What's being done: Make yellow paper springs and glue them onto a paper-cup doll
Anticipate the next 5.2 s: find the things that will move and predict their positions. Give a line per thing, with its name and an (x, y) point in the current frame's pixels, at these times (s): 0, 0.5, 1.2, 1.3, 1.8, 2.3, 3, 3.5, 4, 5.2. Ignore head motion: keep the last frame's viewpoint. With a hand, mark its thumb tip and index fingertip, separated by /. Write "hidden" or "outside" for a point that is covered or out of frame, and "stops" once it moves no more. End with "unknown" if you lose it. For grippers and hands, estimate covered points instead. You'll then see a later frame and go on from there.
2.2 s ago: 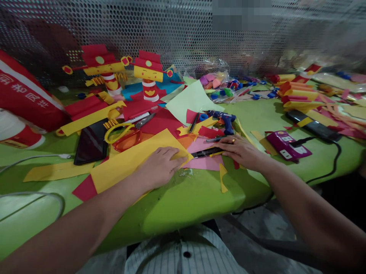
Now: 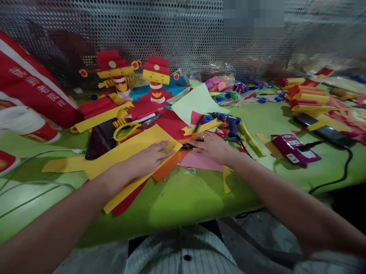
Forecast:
black scissors: (196, 145) (193, 147) (191, 148) (191, 149) (192, 150) (193, 151) (192, 153) (192, 153) (191, 153) (188, 155)
right hand: (194, 148)/(187, 144) (193, 148)/(185, 145) (192, 150)/(184, 146) (192, 151)/(185, 147) (192, 153)/(185, 149) (193, 155)/(185, 150) (192, 157)/(187, 152) (190, 156)/(183, 152) (189, 156)/(182, 150) (189, 157)/(181, 153)

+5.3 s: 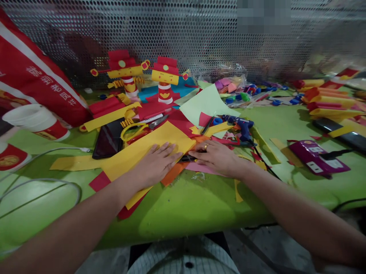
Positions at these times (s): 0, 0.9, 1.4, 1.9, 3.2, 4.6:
large yellow paper sheet: (148, 155) (152, 152) (153, 152) (154, 151) hidden (159, 142)

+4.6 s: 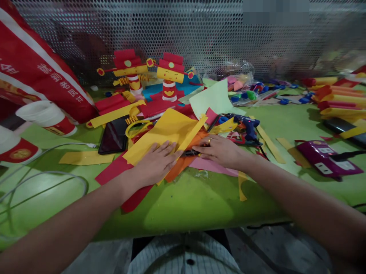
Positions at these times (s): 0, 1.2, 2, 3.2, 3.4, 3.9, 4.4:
black scissors: (197, 152) (191, 156) (188, 160) (183, 168) (183, 169) (182, 172) (188, 162)
right hand: (199, 154)/(191, 150) (196, 157)/(187, 154) (191, 166)/(184, 158) (189, 171)/(179, 166) (189, 171)/(179, 167) (188, 176)/(178, 169) (193, 166)/(186, 161)

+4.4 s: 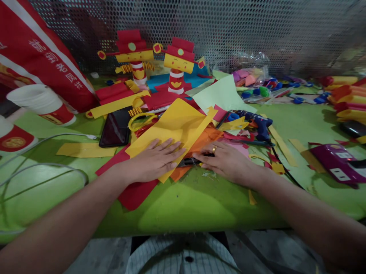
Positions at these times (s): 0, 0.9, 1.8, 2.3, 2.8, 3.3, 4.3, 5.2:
large yellow paper sheet: (170, 134) hidden (166, 134) (167, 147) stops
black scissors: (196, 160) (190, 171) (228, 125) (235, 123) (235, 123) (235, 123) (235, 123) hidden
long folded yellow paper strip: (190, 142) hidden (187, 150) (183, 149) (190, 149) (191, 151) (189, 145) (192, 132)
right hand: (200, 164)/(192, 158) (194, 175)/(182, 167) (233, 130)/(226, 124) (211, 146)/(203, 138) (216, 143)/(209, 147) (211, 144)/(215, 152) (216, 139)/(221, 142) (233, 121)/(230, 131)

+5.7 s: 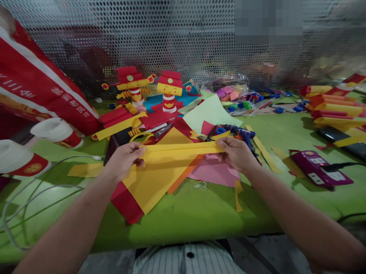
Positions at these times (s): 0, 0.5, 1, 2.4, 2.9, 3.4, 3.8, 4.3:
long folded yellow paper strip: (182, 151) (176, 147) (181, 146) (178, 145) (177, 146) (174, 147) (173, 160) (166, 178)
left hand: (150, 151)/(143, 151) (144, 147)/(139, 145) (151, 155)/(151, 149) (149, 153)/(148, 140) (148, 152)/(146, 138) (146, 153)/(146, 142) (142, 164)/(143, 153) (198, 191)/(193, 186)
right hand: (215, 141)/(217, 145) (214, 148)/(210, 142) (217, 144)/(216, 147) (212, 148)/(207, 141) (211, 149)/(206, 146) (209, 151)/(206, 145) (205, 168)/(202, 156) (200, 181)/(199, 174)

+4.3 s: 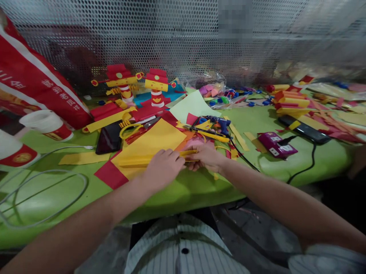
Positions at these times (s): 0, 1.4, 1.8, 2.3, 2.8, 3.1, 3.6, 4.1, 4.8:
large yellow paper sheet: (150, 146) (139, 155) stops
black scissors: (205, 132) (194, 130) (188, 140) (186, 141) stops
left hand: (181, 167)/(178, 164) (157, 152)/(171, 151) (156, 153)/(170, 150) (158, 154)/(171, 151) (159, 154)/(172, 152) (158, 154)/(171, 153) (158, 154)/(171, 152) (159, 154)/(171, 152) (162, 151)/(171, 148)
right hand: (183, 159)/(182, 154) (200, 135)/(193, 129) (200, 142)/(189, 140) (197, 142)/(187, 142) (195, 146)/(186, 146) (197, 146)/(187, 146) (195, 147)/(185, 147) (194, 148)/(183, 148) (195, 147)/(185, 145)

